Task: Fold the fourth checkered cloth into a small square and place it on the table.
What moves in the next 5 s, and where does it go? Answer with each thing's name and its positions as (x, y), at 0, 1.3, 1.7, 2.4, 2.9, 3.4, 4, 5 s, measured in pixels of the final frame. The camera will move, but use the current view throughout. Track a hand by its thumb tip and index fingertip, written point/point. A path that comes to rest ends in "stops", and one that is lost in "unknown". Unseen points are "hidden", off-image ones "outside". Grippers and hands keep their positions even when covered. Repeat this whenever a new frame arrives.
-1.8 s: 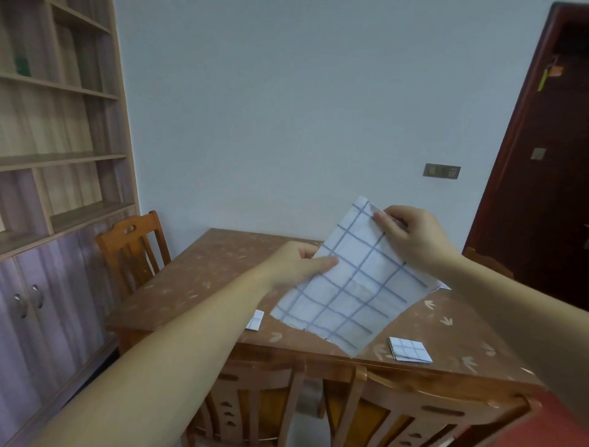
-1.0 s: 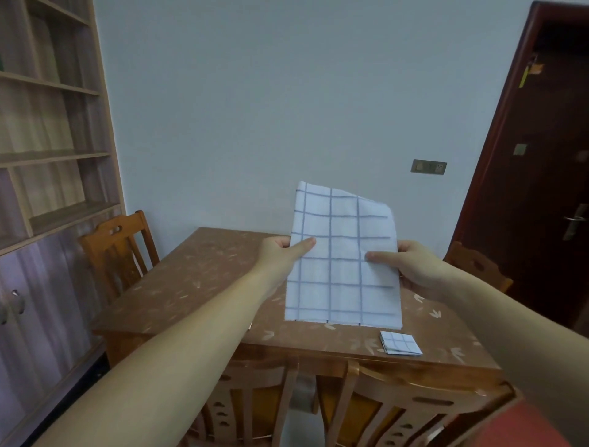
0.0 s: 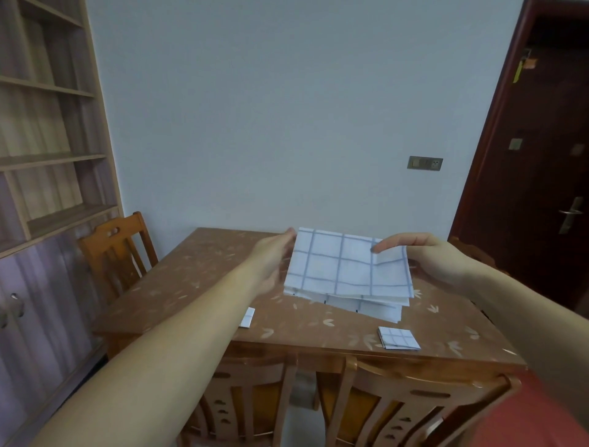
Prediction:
white checkered cloth: (350, 270) (359, 302) (348, 289) (346, 294) (368, 308) (346, 304) (344, 291) (356, 273)
left hand: (300, 230)/(309, 239) (344, 257)/(345, 248) (342, 244)/(338, 239) (344, 234)/(346, 238) (351, 255)/(348, 262) (345, 232)/(346, 238) (350, 224)/(351, 230) (326, 257)/(338, 252)
right hand: (394, 252)/(374, 256) (383, 248)/(379, 256) (385, 242)/(384, 252) (381, 260)/(381, 266) (375, 245)/(371, 256) (360, 269)/(360, 281) (355, 280)/(355, 283) (386, 261)/(373, 263)

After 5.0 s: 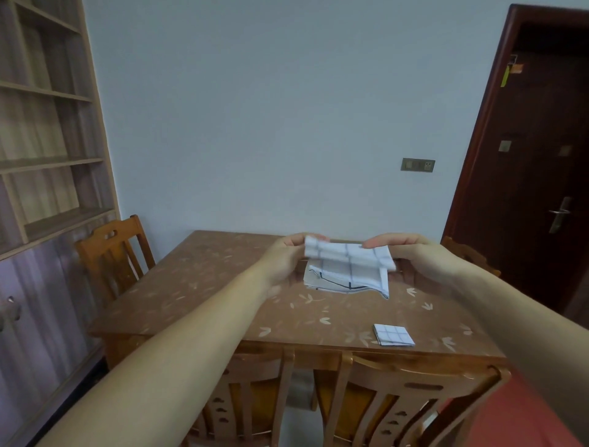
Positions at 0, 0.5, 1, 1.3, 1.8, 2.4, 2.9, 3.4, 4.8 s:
white checkered cloth: (349, 265) (358, 258) (352, 255) (342, 243) (346, 287) (330, 263) (337, 252) (323, 247) (330, 360)
left hand: (320, 251)/(331, 246) (339, 240)/(345, 257) (334, 260)/(334, 255) (327, 249)/(326, 244) (326, 269)/(331, 273) (319, 234)/(312, 254) (323, 231)/(316, 252) (319, 243)/(316, 254) (321, 352)/(319, 344)
right hand: (377, 254)/(364, 255) (398, 247)/(379, 252) (389, 242)/(374, 243) (359, 254)/(354, 257) (351, 253)/(347, 264) (340, 227)/(338, 246) (362, 218)/(360, 242) (333, 234)/(336, 258) (355, 328)/(348, 336)

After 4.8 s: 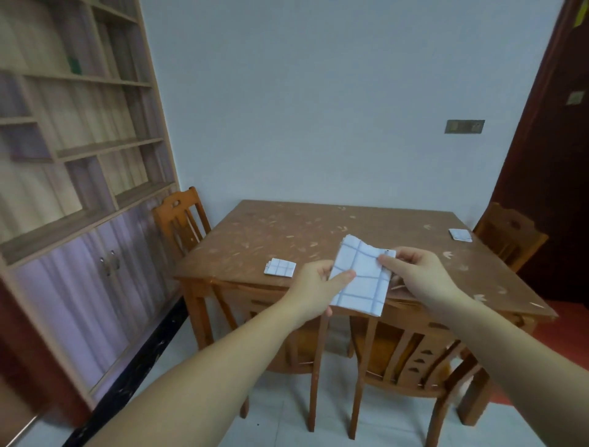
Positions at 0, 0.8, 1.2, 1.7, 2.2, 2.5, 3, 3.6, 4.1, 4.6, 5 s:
white checkered cloth: (361, 276) (134, 260) (167, 224) (169, 213) (186, 206) (198, 210) (219, 219) (230, 222) stops
left hand: (354, 268)/(353, 266) (110, 236)/(118, 241) (142, 225)/(144, 229) (157, 215)/(158, 215) (179, 208)/(181, 209) (190, 208)/(192, 210) (212, 221)/(213, 219) (221, 225)/(223, 224) (221, 224)/(222, 223) (217, 222)/(217, 222) (221, 224)/(221, 226)
right hand: (380, 254)/(375, 261) (139, 269)/(140, 273) (179, 215)/(180, 221) (174, 214)/(175, 217) (184, 209)/(186, 212) (200, 213)/(200, 211) (220, 225)/(221, 227) (233, 226)/(233, 225) (234, 225)/(232, 222) (234, 218)/(234, 220) (234, 224)/(233, 225)

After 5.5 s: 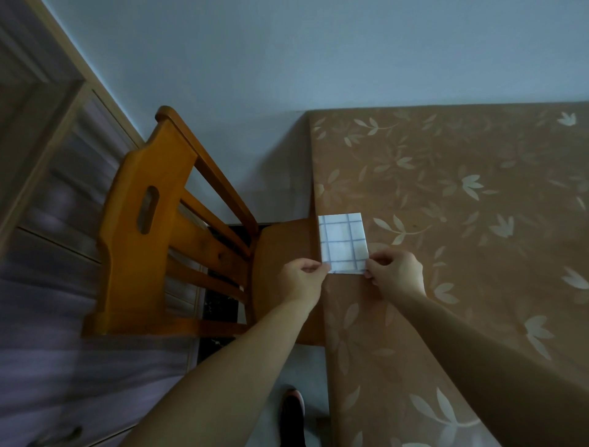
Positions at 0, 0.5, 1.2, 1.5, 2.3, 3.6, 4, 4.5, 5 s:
left hand: (326, 262)/(323, 264) (318, 260)/(311, 249) outside/(363, 444) outside outside outside outside outside outside
right hand: (372, 265)/(365, 266) (380, 256)/(382, 259) outside/(516, 422) outside outside outside outside outside outside

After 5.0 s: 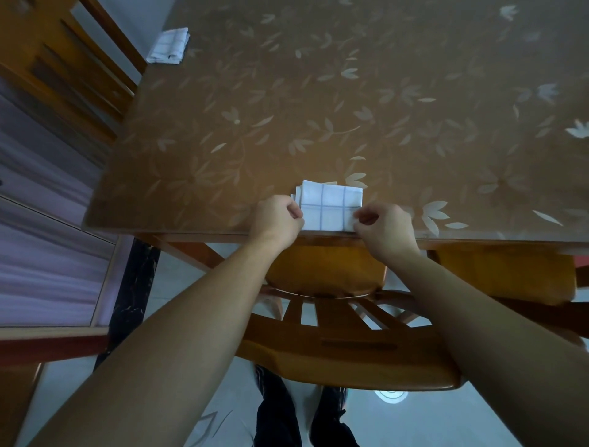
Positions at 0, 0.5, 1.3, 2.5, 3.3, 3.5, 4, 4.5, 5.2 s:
left hand: (301, 217)/(302, 216) (314, 208)/(308, 177) outside outside outside outside outside outside outside
right hand: (362, 220)/(359, 211) (388, 214)/(390, 199) outside outside outside outside outside outside outside

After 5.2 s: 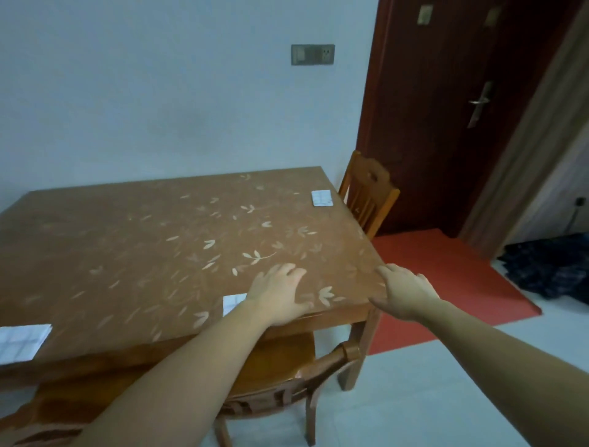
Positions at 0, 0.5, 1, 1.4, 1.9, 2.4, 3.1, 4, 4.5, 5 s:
left hand: (316, 300)/(305, 265) (433, 276)/(408, 247) (400, 218)/(381, 205) (384, 196)/(367, 191) (359, 189)/(344, 191) (337, 204)/(324, 207) (332, 207)/(319, 211) stops
right hand: (366, 294)/(374, 266) (473, 274)/(465, 245) (433, 218)/(422, 201) (402, 186)/(389, 176) (372, 176)/(361, 172) (338, 189)/(328, 189) (330, 200)/(316, 200) (341, 197)/(320, 195) (340, 201)/(322, 201) (341, 200)/(322, 200)

